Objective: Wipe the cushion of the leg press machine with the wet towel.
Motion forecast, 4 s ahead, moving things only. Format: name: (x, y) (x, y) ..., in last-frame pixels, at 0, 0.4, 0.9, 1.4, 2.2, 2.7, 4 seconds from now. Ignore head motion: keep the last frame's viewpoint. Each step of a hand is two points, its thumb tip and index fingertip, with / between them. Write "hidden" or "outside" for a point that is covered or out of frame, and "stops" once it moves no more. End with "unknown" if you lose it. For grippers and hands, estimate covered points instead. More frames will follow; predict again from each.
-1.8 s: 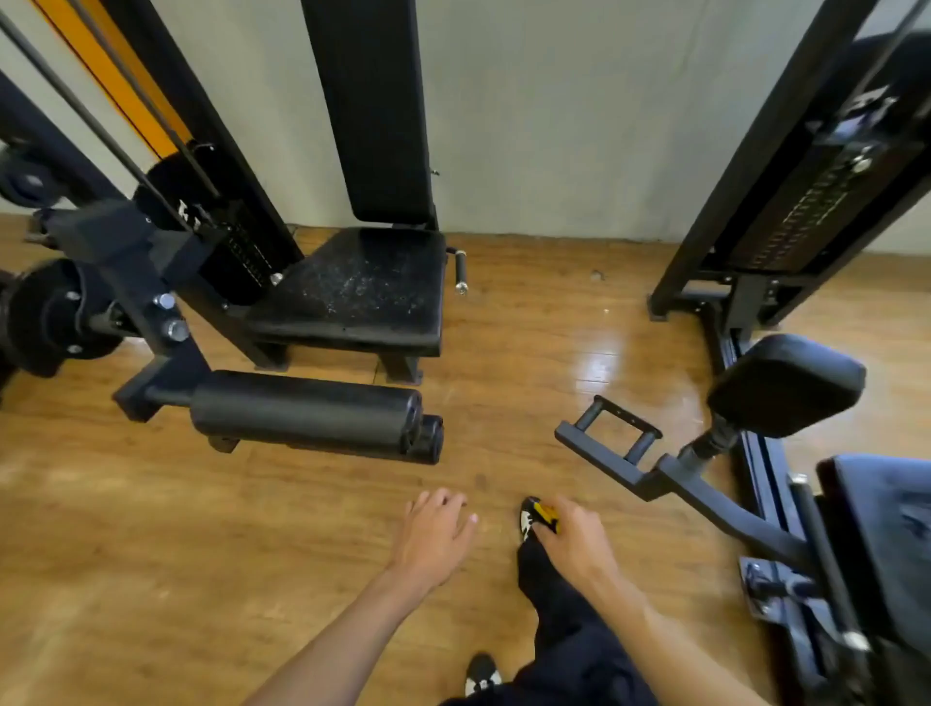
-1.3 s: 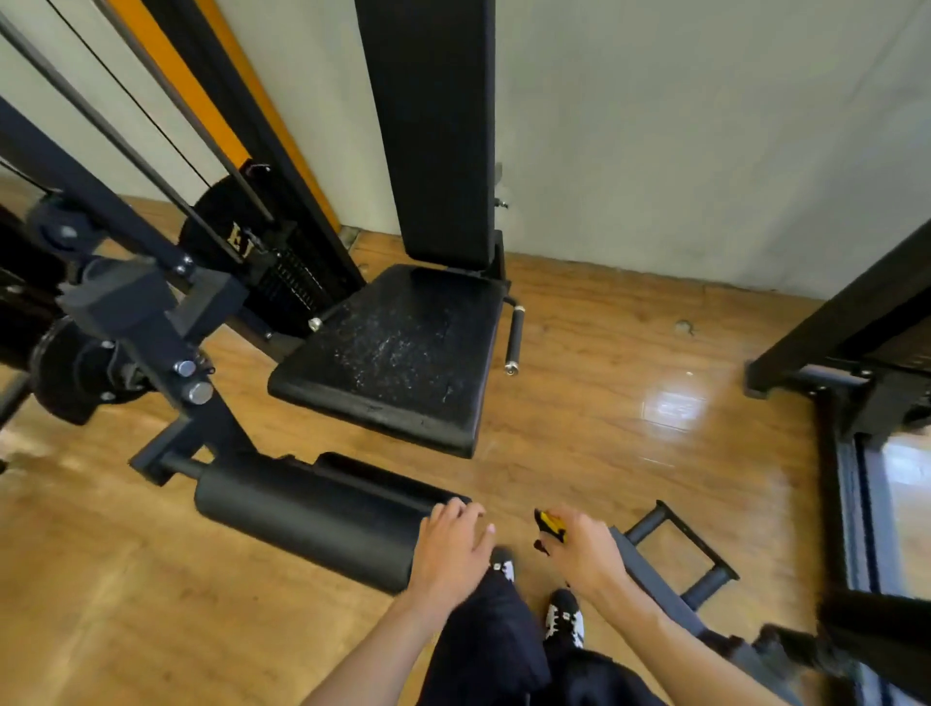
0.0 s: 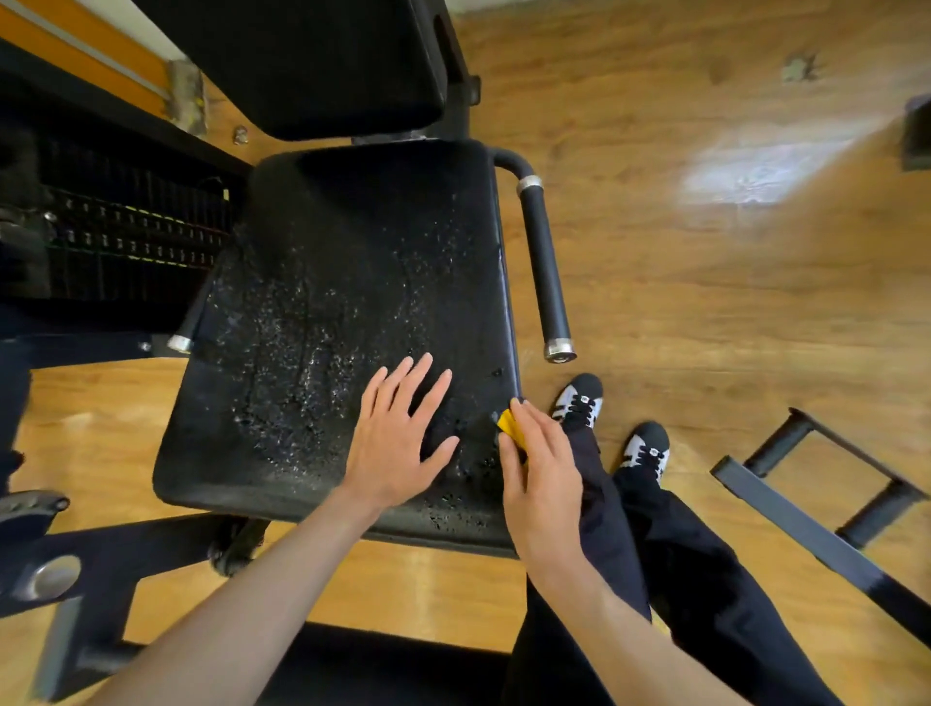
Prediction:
yellow and gray towel: (511, 425) (478, 335) (491, 364) (498, 206) (500, 281) (489, 218) (508, 355)
right hand: (507, 437)/(517, 399) (491, 354)/(493, 313) (497, 386)/(506, 337) (498, 223)/(504, 212) (495, 291)/(509, 263) (486, 235)/(502, 207) (503, 374)/(518, 338)

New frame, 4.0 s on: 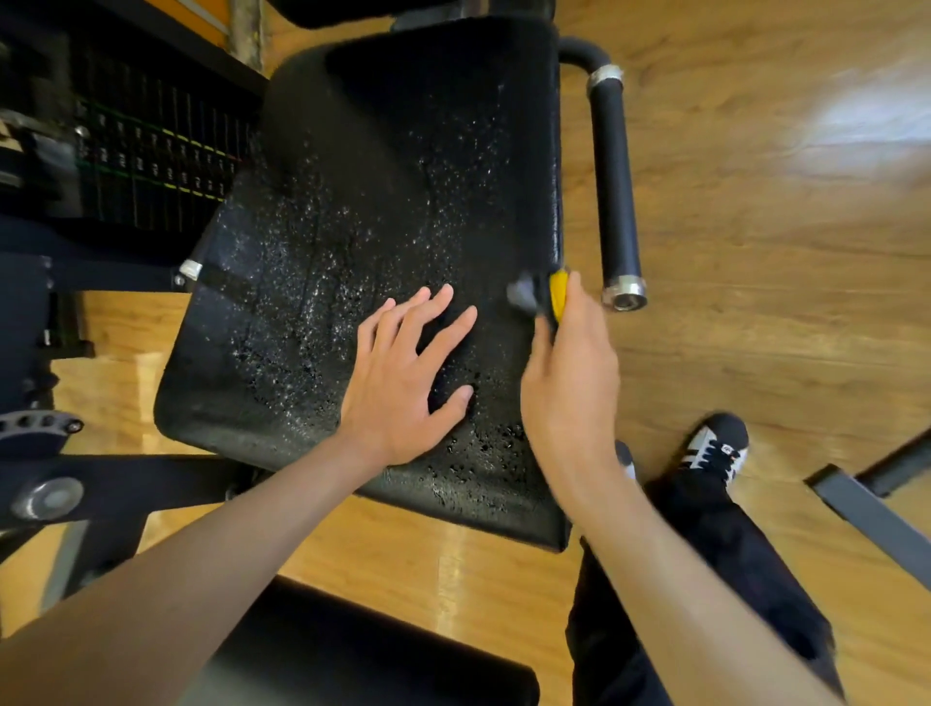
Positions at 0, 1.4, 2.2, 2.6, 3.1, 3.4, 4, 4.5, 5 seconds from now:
yellow and gray towel: (553, 294) (563, 473) (514, 302) (505, 430) (506, 452) (487, 343) (484, 413) (470, 140) (476, 162)
left hand: (468, 376)/(466, 307) (465, 375)/(467, 308) (467, 378)/(465, 308) (464, 378)/(452, 308) (420, 395)/(406, 332) (421, 394)/(406, 331) (422, 397)/(405, 332) (420, 398)/(405, 331) (410, 389)/(409, 335)
right hand: (543, 318)/(569, 273) (548, 498)/(580, 437) (542, 343)/(541, 269) (504, 448)/(518, 395) (515, 480)/(508, 432) (514, 368)/(494, 317) (501, 439)/(482, 390) (496, 160)/(477, 110) (513, 188)/(482, 129)

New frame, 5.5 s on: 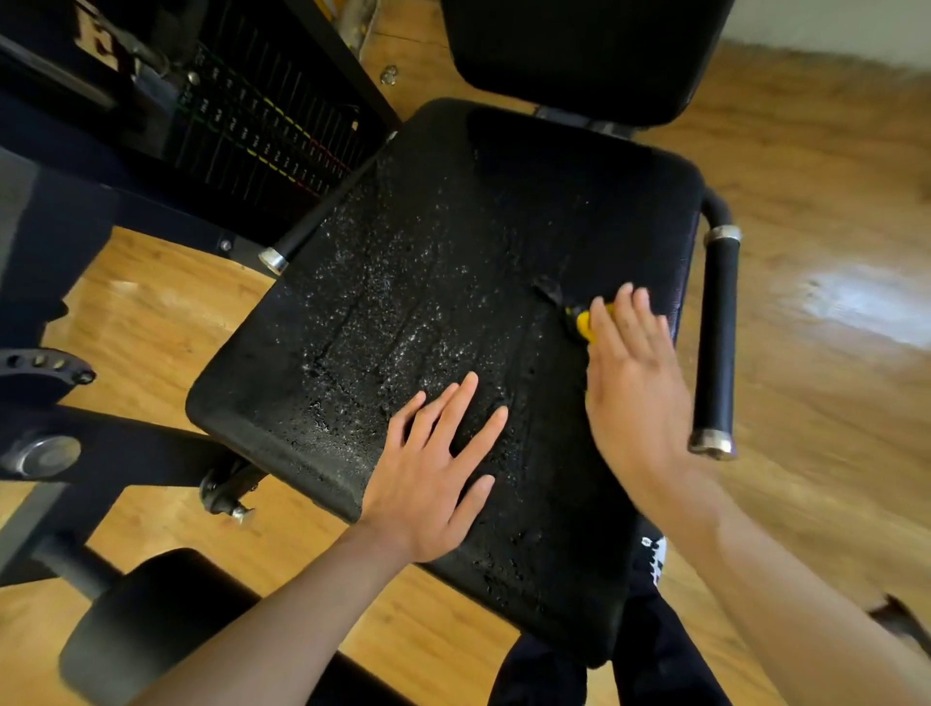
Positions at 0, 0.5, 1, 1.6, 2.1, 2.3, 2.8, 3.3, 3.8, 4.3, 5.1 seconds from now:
yellow and gray towel: (588, 323) (668, 142) (582, 363) (591, 256) (597, 148) (556, 227) (577, 155) (527, 430) (520, 362) (548, 335) (396, 551)
left hand: (485, 469)/(491, 411) (487, 471)/(494, 409) (486, 473)/(494, 409) (486, 473)/(493, 408) (488, 473)/(495, 408) (485, 473)/(493, 408) (487, 474)/(494, 409) (483, 478)/(479, 429) (474, 475)/(475, 415) (471, 464)/(475, 417) (417, 459)/(432, 400)
right hand: (604, 354)/(608, 299) (696, 171)/(697, 143) (597, 387)/(589, 342) (614, 279)/(611, 235) (626, 180)/(620, 154) (584, 249)/(573, 208) (606, 177)/(591, 136) (556, 434)/(515, 406) (550, 389)/(529, 342) (569, 358)/(559, 313) (427, 558)/(388, 534)

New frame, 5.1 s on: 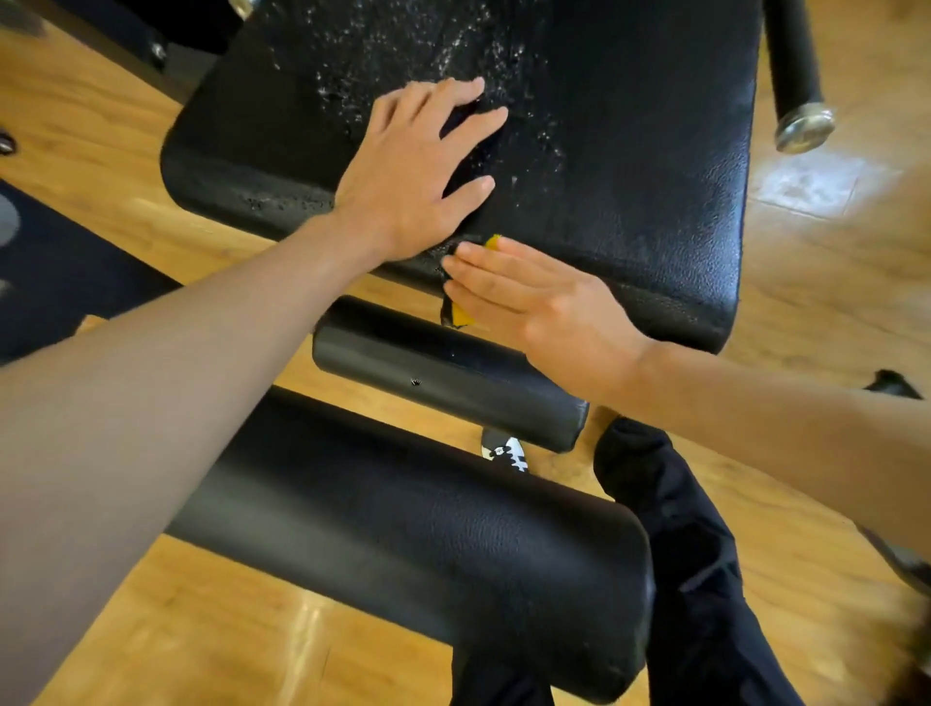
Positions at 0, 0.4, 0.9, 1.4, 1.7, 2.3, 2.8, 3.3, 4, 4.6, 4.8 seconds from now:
yellow and gray towel: (465, 291) (634, 359) (624, 312) (564, 44) (540, 199) (500, 9) (517, 70) (529, 1) outside outside outside
left hand: (483, 175)/(491, 109) (485, 170)/(490, 104) (486, 175)/(491, 108) (481, 168)/(468, 102) (454, 145)/(448, 87) (454, 157)/(440, 88) (469, 156)/(457, 89) (468, 164)/(451, 92) (469, 162)/(454, 98) (470, 166)/(455, 93) (471, 164)/(455, 89)
right hand: (504, 293)/(455, 272) (664, 354)/(619, 340) (670, 320)/(620, 280) (579, 65)/(570, 16) (557, 244)/(545, 180) (525, 43)/outside (553, 104)/(536, 38) (571, 30)/outside outside outside outside

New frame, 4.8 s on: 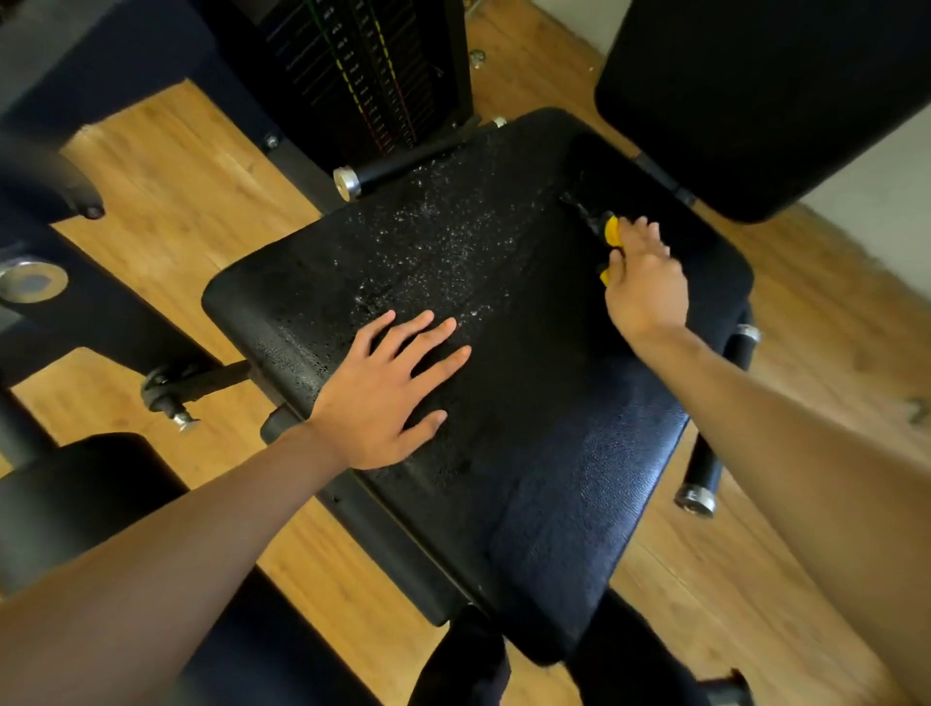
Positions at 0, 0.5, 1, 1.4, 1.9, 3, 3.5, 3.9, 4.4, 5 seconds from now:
yellow and gray towel: (614, 234) (612, 257) (578, 138) (640, 200) (594, 158) (575, 145) (376, 213) (464, 137) (427, 164) (319, 262)
left hand: (443, 409)/(459, 345) (528, 378)/(506, 331) (544, 374)/(515, 326) (543, 374)/(513, 327) (539, 375)/(512, 329) (544, 379)/(516, 329) (541, 378)/(515, 327) (544, 379)/(517, 329) (544, 381)/(516, 330) (543, 380)/(516, 338)
right hand: (622, 254)/(632, 220) (631, 282)/(623, 234) (594, 152)/(582, 128) (662, 214)/(649, 183) (623, 172)/(603, 139) (600, 160)/(578, 133) (425, 219)/(371, 189) (493, 143)/(470, 134) (469, 167)/(430, 154) (365, 268)/(300, 247)

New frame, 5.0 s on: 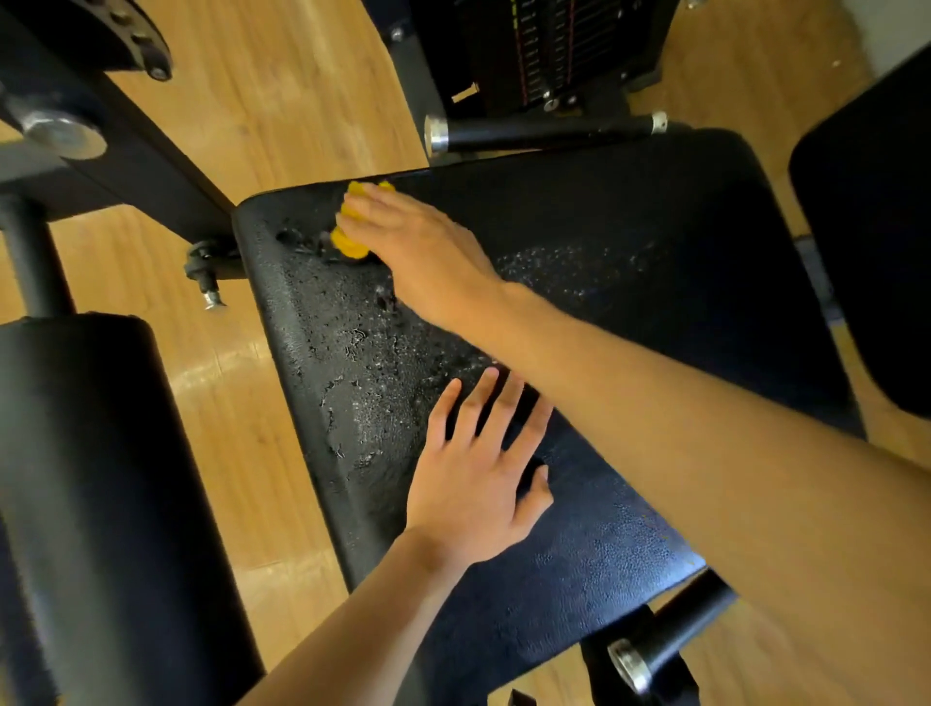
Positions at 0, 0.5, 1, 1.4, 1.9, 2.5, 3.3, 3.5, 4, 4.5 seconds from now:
yellow and gray towel: (355, 229) (585, 167) (648, 174) (404, 264) (707, 211) (692, 194) (721, 156) (580, 254) (659, 292) (554, 381)
left hand: (533, 464)/(530, 402) (535, 460)/(531, 390) (533, 463)/(534, 392) (531, 469)/(519, 413) (535, 461)/(533, 390) (532, 462)/(532, 392) (531, 461)/(533, 390) (530, 462)/(531, 392) (534, 460)/(531, 391) (516, 439)/(489, 379)
right hand: (404, 253)/(342, 204) (611, 208)/(587, 161) (687, 215)/(645, 170) (428, 309)/(394, 249) (725, 252)/(707, 199) (726, 235)/(689, 183) (752, 202)/(728, 154) (613, 302)/(575, 237) (672, 344)/(661, 278) (612, 383)/(609, 324)

